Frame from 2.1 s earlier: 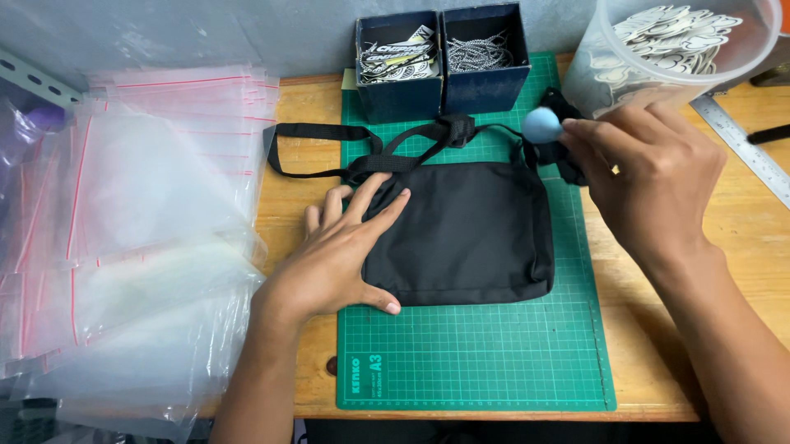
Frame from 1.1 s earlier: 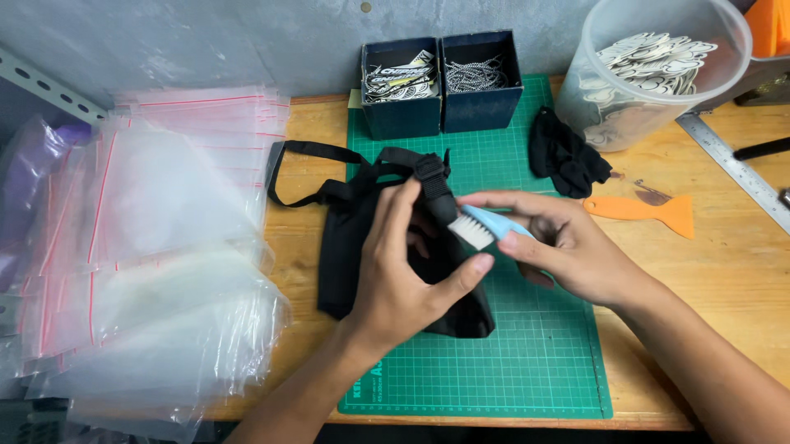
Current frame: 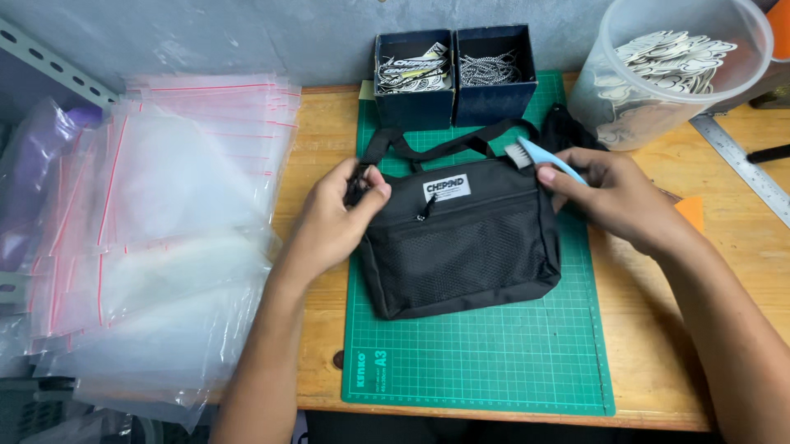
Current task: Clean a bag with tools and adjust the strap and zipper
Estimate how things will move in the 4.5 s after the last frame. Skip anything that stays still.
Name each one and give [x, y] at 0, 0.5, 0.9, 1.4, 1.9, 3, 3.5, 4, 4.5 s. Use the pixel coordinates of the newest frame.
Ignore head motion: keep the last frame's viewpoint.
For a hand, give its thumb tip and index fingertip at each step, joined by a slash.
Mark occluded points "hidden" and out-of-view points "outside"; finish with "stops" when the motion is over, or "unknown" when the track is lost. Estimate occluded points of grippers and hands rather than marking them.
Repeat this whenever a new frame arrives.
black shoulder bag: [459, 238] [459, 244] [461, 254] [469, 269] [467, 273] [442, 270] [441, 285] [430, 282] [438, 289]
light blue cleaning brush: [551, 162] [568, 160] [539, 151] [590, 205] [590, 205] [590, 205] [594, 201] [624, 207] [624, 207]
left hand: [385, 184]/[379, 190] [393, 224]/[399, 199] [399, 232]/[399, 202] [389, 230]/[391, 188] [390, 237]/[384, 177] [378, 200]/[370, 179] [383, 168]/[372, 172] [287, 160]/[276, 148] [322, 163]/[317, 151]
right hand: [541, 170]/[541, 187] [574, 180]/[582, 177] [520, 191]/[518, 161] [464, 209]/[469, 201] [407, 200]/[420, 198] [479, 224]/[485, 202] [580, 214]/[578, 183] [478, 257]/[475, 242] [484, 257]/[478, 246]

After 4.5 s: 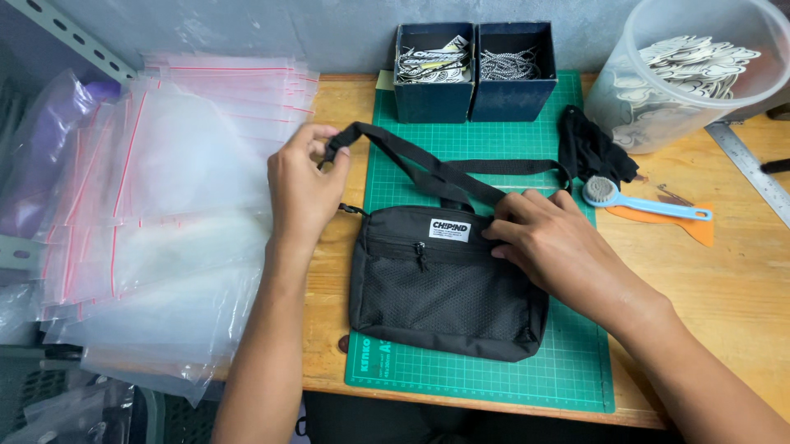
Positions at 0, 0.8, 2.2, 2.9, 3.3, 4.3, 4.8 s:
black shoulder bag: [449, 281] [451, 280] [449, 274] [439, 267] [438, 278] [471, 265] [461, 270]
left hand: [342, 150]/[337, 138] [283, 126]/[268, 127] [257, 151]/[270, 142] [233, 160]/[228, 138] [242, 154]/[247, 135] [266, 139]/[273, 152] [233, 118]/[244, 137]
right hand: [496, 251]/[491, 241] [511, 210]/[513, 206] [500, 224]/[523, 158] [543, 168]/[518, 182] [516, 221]/[525, 188] [569, 149]/[581, 214] [555, 183]/[556, 213]

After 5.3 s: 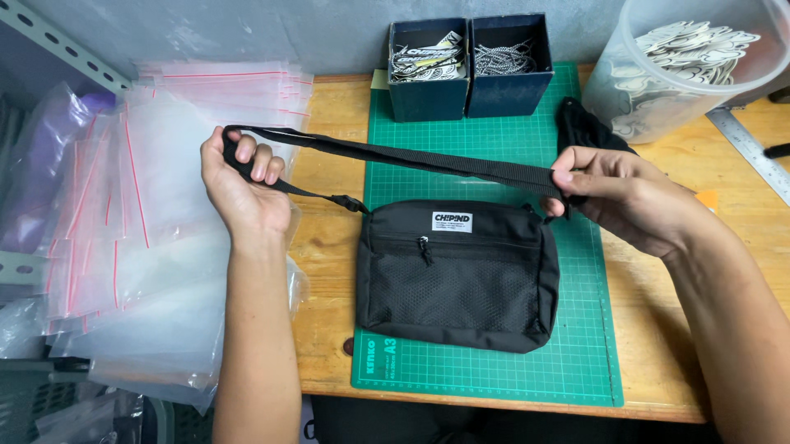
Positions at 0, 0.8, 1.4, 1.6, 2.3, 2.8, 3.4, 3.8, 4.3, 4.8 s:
black shoulder bag: [457, 274] [463, 263] [467, 264] [466, 265] [473, 270] stops
left hand: [222, 130]/[233, 141] [209, 135]/[224, 136] [244, 135]/[253, 119] [238, 129]/[251, 122] [263, 116]/[263, 136] [273, 134]/[277, 128] [366, 170]/[378, 141] [378, 180]/[391, 158] [403, 188]/[412, 182] [399, 202]/[393, 190]
right hand: [559, 180]/[556, 187] [568, 143]/[536, 151] [556, 170]/[531, 151] [542, 175]/[531, 147] [536, 181]/[529, 180] [519, 217]/[516, 175] [509, 207]/[508, 181] [469, 195]/[465, 165] [436, 179]/[423, 173] [460, 169]/[457, 155]

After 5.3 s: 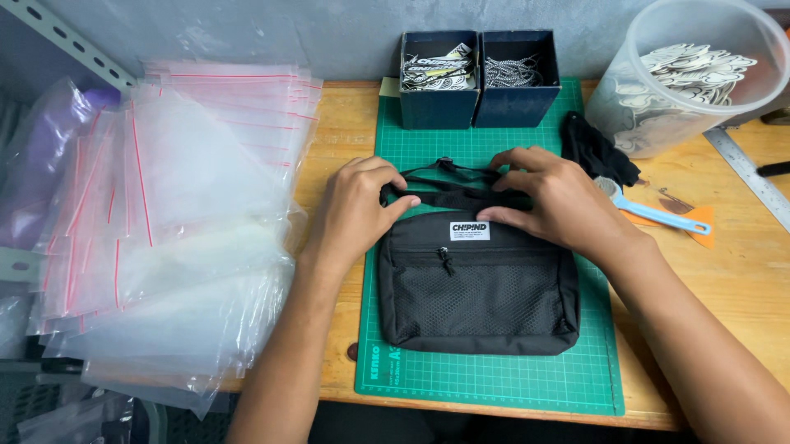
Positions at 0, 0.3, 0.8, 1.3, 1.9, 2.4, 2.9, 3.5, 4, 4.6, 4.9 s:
black shoulder bag: [478, 280] [479, 278] [480, 277] [474, 269] [470, 272] [472, 276] [476, 274] [477, 283] [472, 273] [464, 253] [463, 260]
left hand: [407, 199]/[405, 188] [417, 205]/[406, 182] [410, 200]/[413, 187] [402, 189]/[412, 182] [410, 189]/[420, 184] [435, 228]/[434, 216] [452, 217]/[454, 208] [459, 211]/[459, 205] [453, 203]/[442, 201] [440, 182]/[434, 186] [440, 182]/[432, 186]
right hand: [486, 210]/[500, 192] [497, 199]/[489, 170] [501, 198]/[504, 192] [498, 194]/[502, 187] [478, 196]/[476, 179] [475, 195]/[480, 181] [481, 188]/[483, 173] [487, 240]/[486, 228] [506, 235]/[496, 211] [504, 209]/[500, 180] [500, 201]/[485, 175]

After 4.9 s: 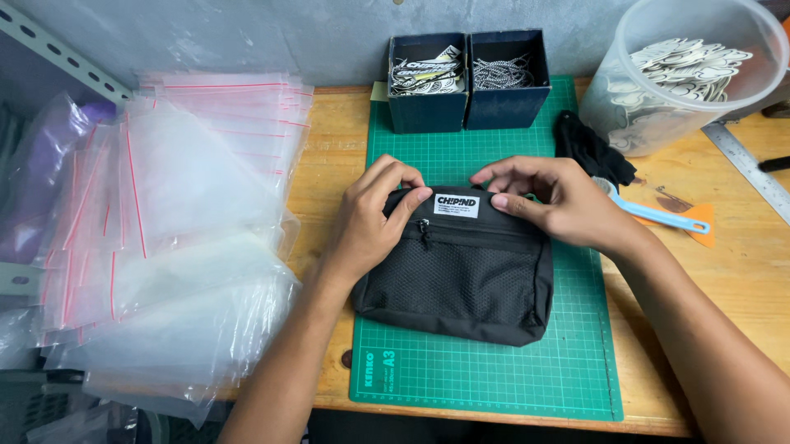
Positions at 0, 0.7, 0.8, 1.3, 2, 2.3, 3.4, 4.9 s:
black shoulder bag: [454, 265] [456, 259] [455, 259] [467, 286] [439, 253] [441, 256] [421, 262] [420, 245]
left hand: [428, 187]/[421, 192] [431, 189]/[424, 193] [430, 188]/[423, 193] [453, 208]/[447, 209] [414, 184]/[404, 185] [412, 183]/[407, 184] [485, 240]/[487, 218] [486, 227]/[492, 212]
right hand: [492, 205]/[476, 179] [478, 209]/[478, 197] [483, 213]/[480, 194] [479, 210]/[465, 209] [492, 201]/[483, 179] [484, 201]/[467, 183] [516, 214]/[516, 206] [505, 210]/[500, 202]

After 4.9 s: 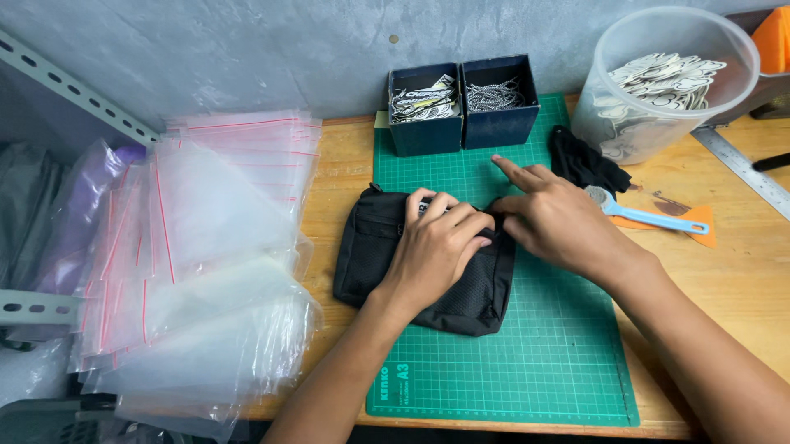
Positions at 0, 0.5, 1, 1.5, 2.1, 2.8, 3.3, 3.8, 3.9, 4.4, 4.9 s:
black shoulder bag: [426, 260] [427, 261] [426, 261] [429, 260] [429, 259] [439, 250] stops
small metal ball chain: hidden hidden hidden hidden hidden hidden hidden hidden hidden [476, 93] [536, 148]
left hand: [487, 240]/[491, 225] [491, 243]/[489, 222] [491, 244]/[489, 223] [496, 246]/[492, 224] [496, 224]/[476, 227] [494, 199]/[487, 207] [489, 182]/[480, 184] stops
right hand: [505, 223]/[500, 216] [499, 220]/[505, 216] [500, 223]/[507, 219] [503, 221]/[515, 220] [500, 189]/[499, 186] [491, 186]/[491, 183] [494, 97]/[491, 94] [496, 93]/[492, 88] [492, 94]/[489, 87] [482, 81]/[483, 75] [511, 129]/[501, 99]

